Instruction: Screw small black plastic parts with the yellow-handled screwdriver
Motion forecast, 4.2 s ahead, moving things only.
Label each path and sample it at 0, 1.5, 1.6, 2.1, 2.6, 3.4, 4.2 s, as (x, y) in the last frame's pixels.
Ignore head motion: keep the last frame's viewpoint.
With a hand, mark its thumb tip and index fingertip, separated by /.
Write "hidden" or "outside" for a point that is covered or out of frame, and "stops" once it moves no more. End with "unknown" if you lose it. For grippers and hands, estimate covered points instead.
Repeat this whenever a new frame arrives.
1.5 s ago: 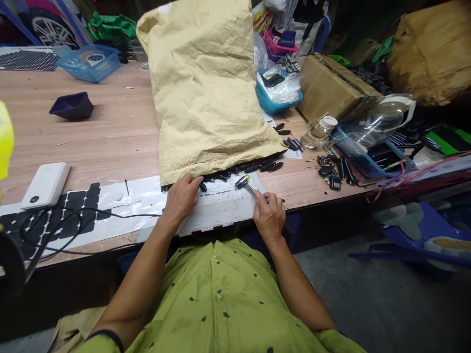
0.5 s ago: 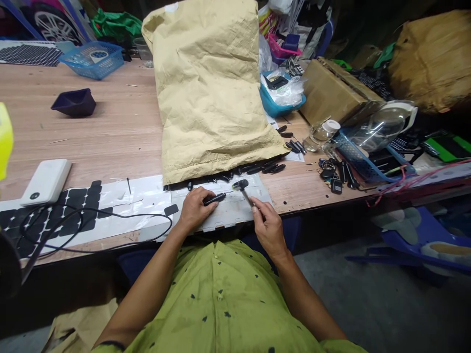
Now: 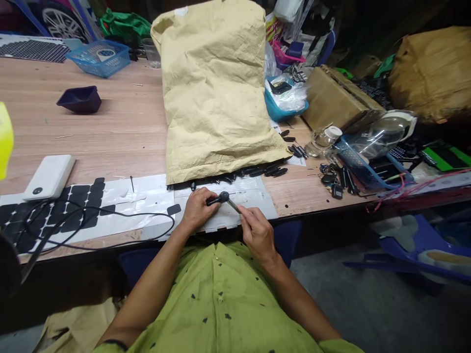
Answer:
small mallet with black and yellow head: (235, 207) (266, 192) (266, 192) (265, 191) (264, 192) (237, 207) (243, 202)
black plastic part: (213, 201) (198, 241) (198, 239) hidden hidden hidden hidden
black plastic part: hidden hidden hidden hidden (198, 199) (213, 201) (217, 200)
left hand: (216, 202)/(218, 200) (207, 242)/(206, 250) (207, 237)/(202, 252) (204, 205)/(201, 207) (196, 202)/(194, 200) (211, 204)/(212, 200) (212, 204)/(213, 200)
right hand: (243, 216)/(233, 205) (272, 202)/(267, 193) (272, 201)/(266, 193) (271, 201)/(266, 192) (270, 201)/(265, 192) (246, 214)/(236, 203) (251, 210)/(241, 200)

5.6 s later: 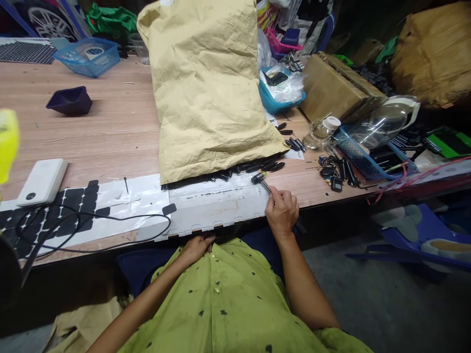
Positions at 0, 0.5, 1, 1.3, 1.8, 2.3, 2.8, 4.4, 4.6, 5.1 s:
small mallet with black and yellow head: (266, 187) (265, 187) (265, 187) (265, 187) (266, 189) (234, 203) (230, 204) (249, 196) (246, 199) (284, 187)
black plastic part: hidden hidden (201, 174) (198, 184) (210, 198) (210, 199) (208, 200) (211, 200) (211, 200) (226, 249)
left hand: (213, 233)/(211, 249) (222, 228)/(224, 228) (204, 173)/(202, 172) (198, 191)/(197, 186) (208, 201)/(209, 196) (210, 201)/(212, 195) (211, 201)/(214, 196) (206, 204)/(208, 194) (205, 203)/(207, 193) (218, 245)/(223, 248)
right hand: (272, 196)/(267, 187) (272, 196)/(267, 187) (271, 196)/(266, 187) (271, 196)/(266, 187) (272, 196)/(267, 187) (241, 212)/(231, 202) (238, 212)/(226, 202) (255, 203)/(247, 195) (252, 205)/(245, 197) (287, 196)/(284, 190)

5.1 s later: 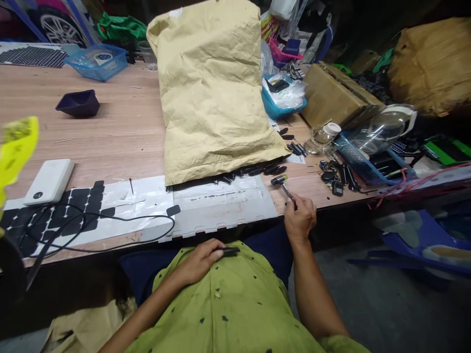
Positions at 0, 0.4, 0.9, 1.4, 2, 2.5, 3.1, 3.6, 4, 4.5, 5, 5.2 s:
small mallet with black and yellow head: (286, 191) (287, 191) (287, 191) (285, 192) (286, 191) (250, 205) (230, 208) (247, 197) (273, 191) stops
black plastic part: hidden hidden hidden (203, 185) (210, 198) (212, 201) (210, 201) (213, 201) (215, 201) (231, 249) hidden hidden
right hand: (289, 200)/(287, 194) (290, 199)/(289, 193) (289, 199)/(288, 193) (289, 199)/(287, 193) (289, 200)/(288, 193) (255, 212)/(248, 207) (238, 215)/(227, 204) (254, 205)/(245, 195) (278, 198)/(274, 191) stops

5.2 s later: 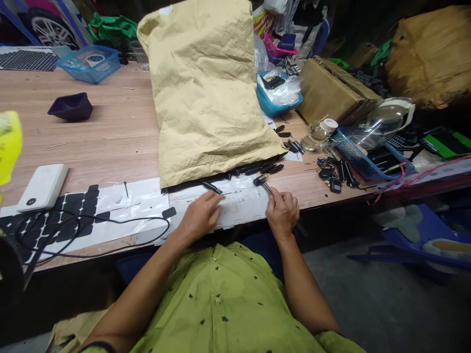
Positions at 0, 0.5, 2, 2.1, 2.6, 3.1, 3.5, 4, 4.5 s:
small mallet with black and yellow head: (267, 189) (266, 189) (236, 204) (234, 206) (235, 204) (251, 195) (266, 191) stops
black plastic part: (212, 187) (207, 194) (211, 202) (211, 201) (211, 200) (211, 202) (210, 201) (223, 245) hidden
left hand: (216, 208)/(226, 203) (209, 195)/(208, 191) (215, 203)/(217, 199) (216, 203)/(217, 199) (215, 203)/(217, 199) (213, 204)/(215, 199) (211, 204)/(212, 199) (226, 249)/(228, 250) (223, 243)/(221, 250)
right hand: (273, 197)/(269, 189) (272, 197)/(267, 189) (241, 211)/(232, 202) (240, 212)/(230, 203) (240, 212)/(230, 202) (256, 202)/(249, 193) (271, 198)/(266, 191) (269, 197)/(265, 190) (268, 197)/(263, 189)

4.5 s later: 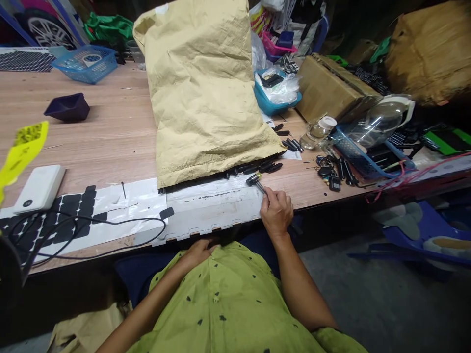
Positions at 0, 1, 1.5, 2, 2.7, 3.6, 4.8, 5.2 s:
small mallet with black and yellow head: (261, 188) (259, 188) (260, 188) (263, 190) (227, 209) (254, 192) (260, 189) (259, 189)
left hand: (222, 242)/(220, 249) (209, 181)/(211, 175) (209, 204)/(209, 200) (208, 206)/(209, 202) (211, 205)/(213, 203) (211, 204)/(212, 202) unknown
right hand: (266, 196)/(262, 188) (264, 196)/(260, 188) (265, 196)/(261, 188) (268, 198)/(263, 189) (233, 217)/(222, 207) (260, 200)/(253, 192) (265, 197)/(260, 189) (265, 197)/(260, 189)

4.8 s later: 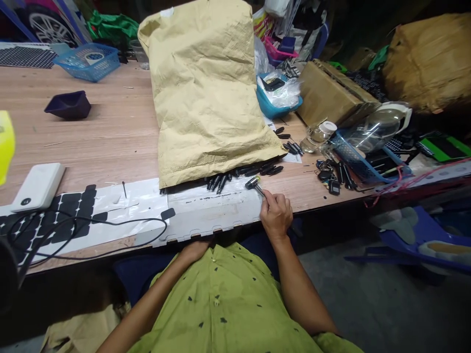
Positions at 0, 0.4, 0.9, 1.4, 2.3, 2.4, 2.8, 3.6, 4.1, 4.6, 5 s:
small mallet with black and yellow head: (260, 191) (259, 191) (258, 191) (261, 191) (231, 210) (234, 208) (266, 190) stops
black plastic part: (222, 183) (222, 183) (218, 192) (211, 204) (209, 205) (210, 204) (214, 200) hidden hidden hidden hidden
black plastic part: hidden hidden hidden hidden hidden hidden hidden (213, 181) (213, 181) (214, 179) (212, 194)
right hand: (265, 199)/(260, 191) (265, 199)/(260, 191) (264, 199)/(258, 191) (265, 199)/(259, 190) (240, 216)/(229, 206) (242, 214)/(231, 204) (273, 197)/(266, 190) (271, 197)/(265, 188) stops

